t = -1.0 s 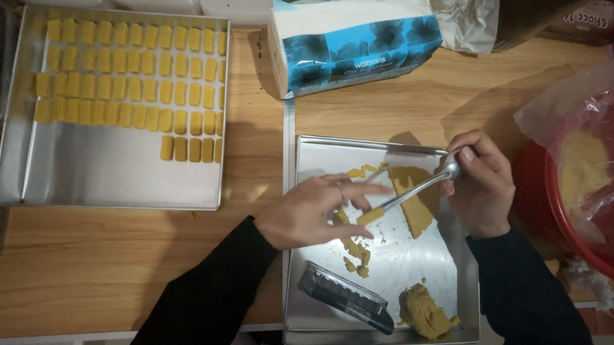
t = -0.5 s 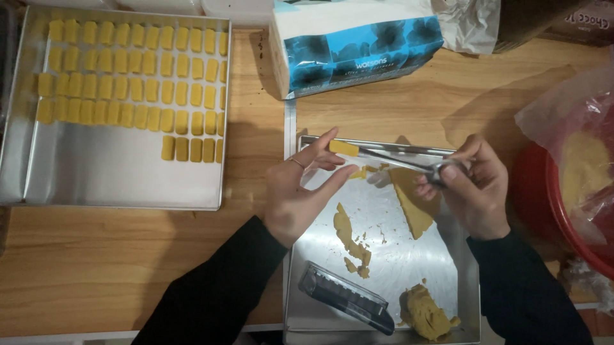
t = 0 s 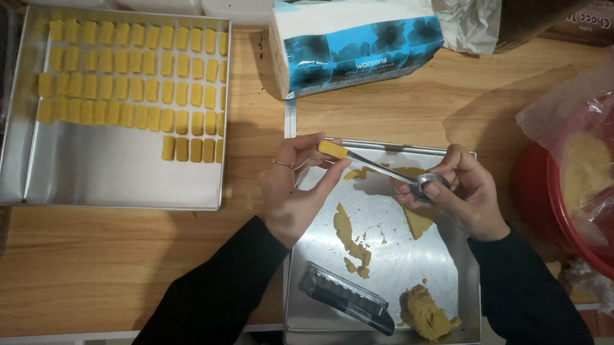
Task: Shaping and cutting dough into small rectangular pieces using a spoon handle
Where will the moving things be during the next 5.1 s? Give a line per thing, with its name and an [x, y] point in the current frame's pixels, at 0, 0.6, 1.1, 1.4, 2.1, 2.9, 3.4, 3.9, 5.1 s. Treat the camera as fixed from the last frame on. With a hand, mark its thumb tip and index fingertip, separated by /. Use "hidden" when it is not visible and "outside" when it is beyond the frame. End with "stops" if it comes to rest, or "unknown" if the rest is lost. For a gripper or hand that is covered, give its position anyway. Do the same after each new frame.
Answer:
metal spoon: [389, 172] [389, 173] [389, 173] [395, 167] [424, 172] [424, 171] [427, 169] [440, 166] [435, 166]
small rectangular yellow dough piece: [333, 149] [333, 151] [334, 151] [340, 150] [361, 181] [362, 185] [364, 184] [298, 129] [153, 144]
left hand: [346, 164]/[323, 137] [347, 165]/[324, 141] [350, 167]/[325, 141] [350, 168]/[327, 139] [370, 197]/[373, 162] [370, 194]/[379, 174] [369, 193]/[378, 173] [304, 138]/[302, 118] [155, 137]/[148, 139]
right hand: [428, 186]/[434, 182] [428, 187]/[437, 183] [429, 187]/[438, 182] [443, 179]/[442, 172] [469, 163]/[447, 163] [474, 156]/[447, 161] [487, 143]/[462, 158] [502, 138]/[475, 153] [488, 139]/[472, 155]

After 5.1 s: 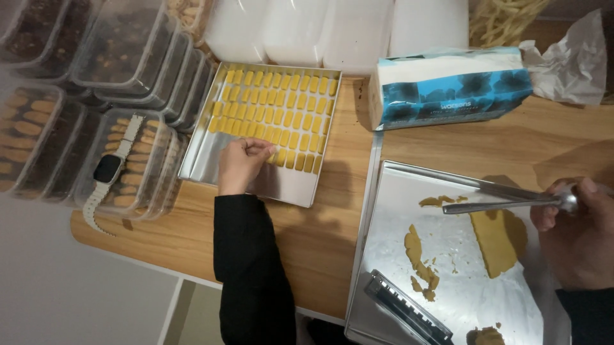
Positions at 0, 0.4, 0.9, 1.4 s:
metal spoon: [518, 204] [517, 205] [518, 204] [535, 185]
right hand: [582, 183]/[561, 197] [583, 184]/[563, 194] [583, 184]/[563, 194] [568, 187]/[557, 185]

